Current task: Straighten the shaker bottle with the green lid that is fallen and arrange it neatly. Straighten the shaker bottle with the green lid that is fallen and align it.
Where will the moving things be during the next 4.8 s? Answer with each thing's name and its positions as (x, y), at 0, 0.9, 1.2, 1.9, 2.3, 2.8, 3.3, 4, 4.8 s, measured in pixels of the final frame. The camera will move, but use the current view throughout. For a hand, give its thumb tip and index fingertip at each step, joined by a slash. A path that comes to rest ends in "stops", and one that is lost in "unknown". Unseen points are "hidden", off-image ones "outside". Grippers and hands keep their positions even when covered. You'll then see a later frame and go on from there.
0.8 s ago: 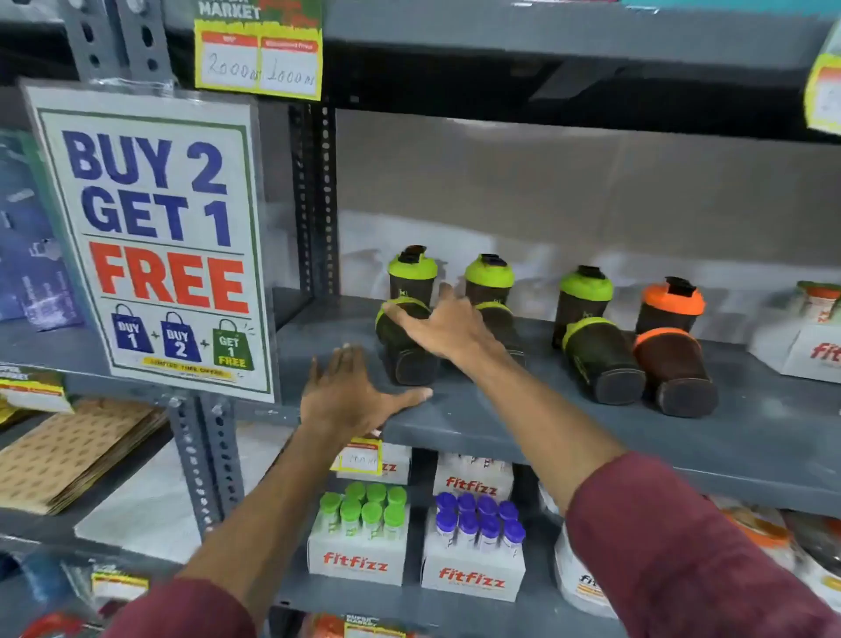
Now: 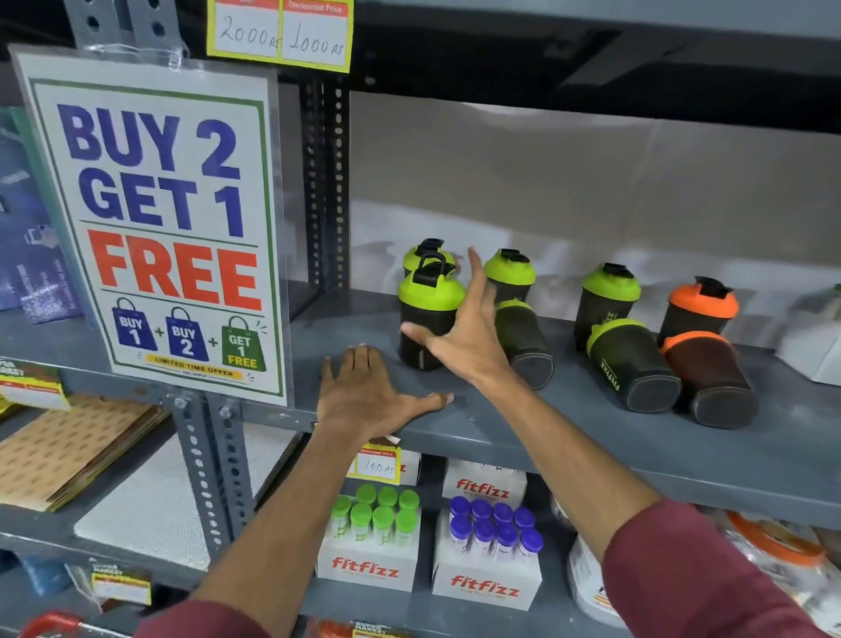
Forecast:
black shaker bottle with green lid: (523, 345) (523, 345) (523, 345) (523, 345) (517, 344) (521, 324) stops
black shaker bottle with green lid: (632, 366) (632, 366) (632, 366) (632, 366) (632, 366) (632, 366) (632, 366) (632, 366) (632, 339)
left hand: (449, 394)/(369, 346) (450, 395)/(369, 346) (449, 394)/(369, 345) (448, 397)/(380, 362) (514, 408)/(459, 370) (520, 403)/(466, 366) (519, 403)/(468, 365) (598, 430)/(545, 388) (643, 425)/(590, 386)
right hand: (404, 325)/(467, 255) (459, 280)/(420, 278) (452, 260)/(426, 285) (488, 237)/(482, 230) (485, 327)/(520, 298) (505, 336)/(541, 294) (512, 277)/(523, 270) (590, 302)/(623, 299) (620, 340)/(651, 297)

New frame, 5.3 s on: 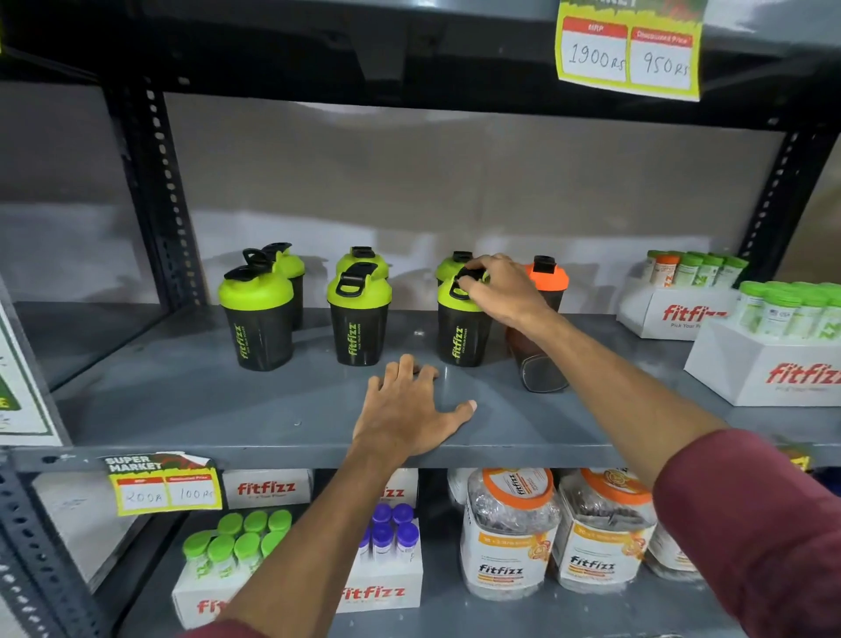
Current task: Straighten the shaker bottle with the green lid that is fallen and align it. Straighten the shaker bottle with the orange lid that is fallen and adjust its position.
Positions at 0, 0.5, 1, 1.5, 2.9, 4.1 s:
dark shaker bottle with orange lid: (537, 359) (537, 359) (555, 332) (566, 326) (560, 316) (555, 320)
left hand: (472, 402)/(434, 373) (485, 407)/(442, 377) (560, 407)/(508, 380) (562, 408)/(511, 379) (496, 343)/(431, 336) (311, 336)/(237, 339)
right hand: (462, 280)/(466, 268) (530, 274)/(553, 271) (538, 308)/(555, 307) (566, 285)/(612, 260) (524, 334)/(586, 326) (350, 350)/(408, 315)

